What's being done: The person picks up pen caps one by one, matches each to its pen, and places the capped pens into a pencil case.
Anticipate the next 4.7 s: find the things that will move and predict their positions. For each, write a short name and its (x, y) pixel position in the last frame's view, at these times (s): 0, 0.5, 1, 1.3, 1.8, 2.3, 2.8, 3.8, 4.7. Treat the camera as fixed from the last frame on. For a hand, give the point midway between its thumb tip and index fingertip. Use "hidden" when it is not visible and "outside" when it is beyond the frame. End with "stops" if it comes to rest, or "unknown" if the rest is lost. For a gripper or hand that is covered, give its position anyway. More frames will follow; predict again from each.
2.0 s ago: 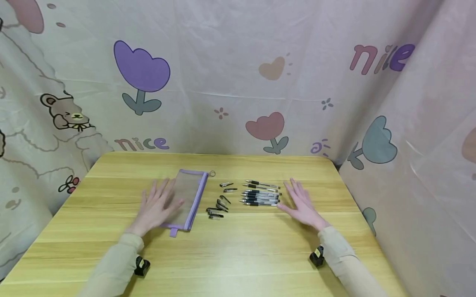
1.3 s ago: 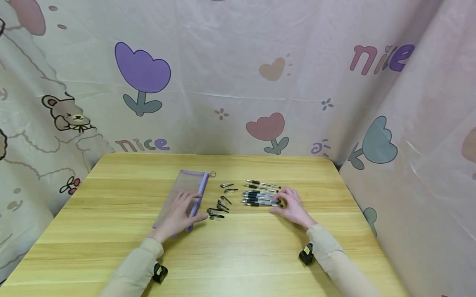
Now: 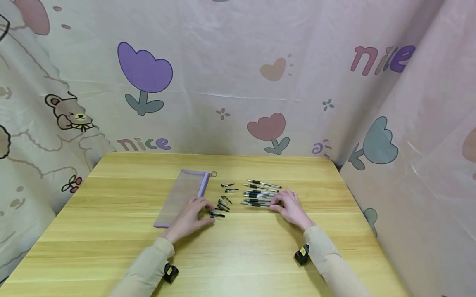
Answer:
clear pen with black grip: (263, 205) (265, 210) (261, 212) (262, 213) (263, 212) (264, 211) (264, 210) (257, 215) (254, 216)
clear pen cap with black clip: (215, 214) (215, 214) (215, 214) (218, 215) (218, 213) (217, 214) (215, 207) (228, 217) (230, 218)
left hand: (209, 218) (212, 220) (212, 220) (213, 220) (212, 222) (211, 217) (211, 212) (223, 220) (227, 221)
right hand: (266, 209) (267, 214) (265, 215) (265, 215) (266, 214) (267, 213) (267, 213) (260, 217) (257, 218)

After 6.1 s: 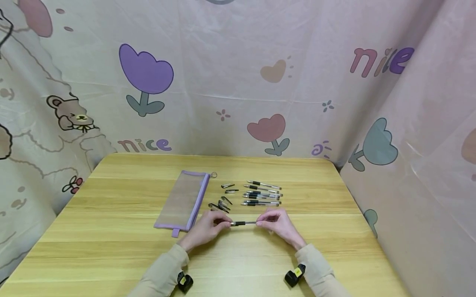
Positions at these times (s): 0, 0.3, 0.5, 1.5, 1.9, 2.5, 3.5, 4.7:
left hand: (227, 227) (226, 228) (227, 227) (225, 226) (224, 227) (223, 229) (220, 232) (210, 217)
right hand: (253, 226) (252, 226) (253, 226) (252, 226) (254, 226) (259, 228) (258, 232) (264, 208)

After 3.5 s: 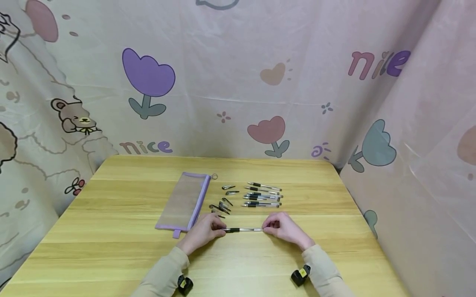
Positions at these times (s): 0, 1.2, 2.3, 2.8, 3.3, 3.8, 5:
left hand: (221, 233) (211, 218) stops
right hand: (258, 233) (264, 209) (264, 210) (265, 209) (268, 210) (269, 211) (265, 213)

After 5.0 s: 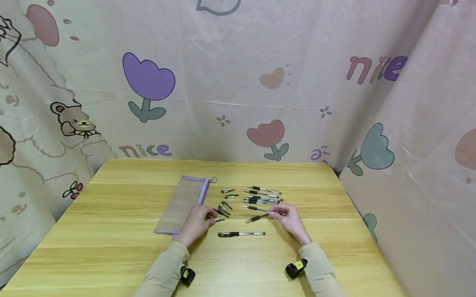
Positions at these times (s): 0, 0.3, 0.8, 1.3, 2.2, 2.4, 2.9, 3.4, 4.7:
clear pen with black grip: (261, 210) (261, 210) (258, 211) (254, 214) (252, 215) (251, 216) (251, 214) (254, 214) (249, 217)
clear pen cap with black clip: (219, 220) (219, 219) (222, 214) (227, 215) (229, 216) stops
left hand: (211, 221) (210, 221) (216, 216) (219, 217) (223, 217) (224, 218) (224, 218) (223, 217) (223, 221)
right hand: (265, 216) (264, 215) (262, 215) (259, 218) (257, 218) (256, 219) (256, 219) (259, 218) (254, 221)

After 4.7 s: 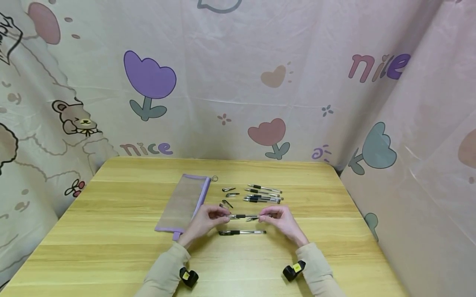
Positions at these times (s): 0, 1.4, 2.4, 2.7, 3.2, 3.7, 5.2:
clear pen with black grip: (250, 216) (246, 214) (244, 222) (245, 224) stops
clear pen cap with black clip: (230, 217) (227, 215) (225, 222) (226, 224) stops
left hand: (224, 220) (220, 218) (219, 224) stops
right hand: (255, 220) (253, 219) (257, 226) (256, 228) (256, 229) (257, 230) (262, 216)

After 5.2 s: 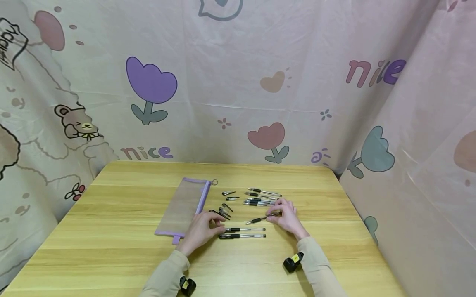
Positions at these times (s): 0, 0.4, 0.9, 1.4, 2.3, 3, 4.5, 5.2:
clear pen cap with black clip: (216, 212) (216, 212) (216, 212) (216, 212) (218, 214) (218, 217) (232, 218) (233, 216)
left hand: (221, 229) (220, 229) (219, 226) (214, 218) (211, 217) (209, 220) (225, 217) (227, 218)

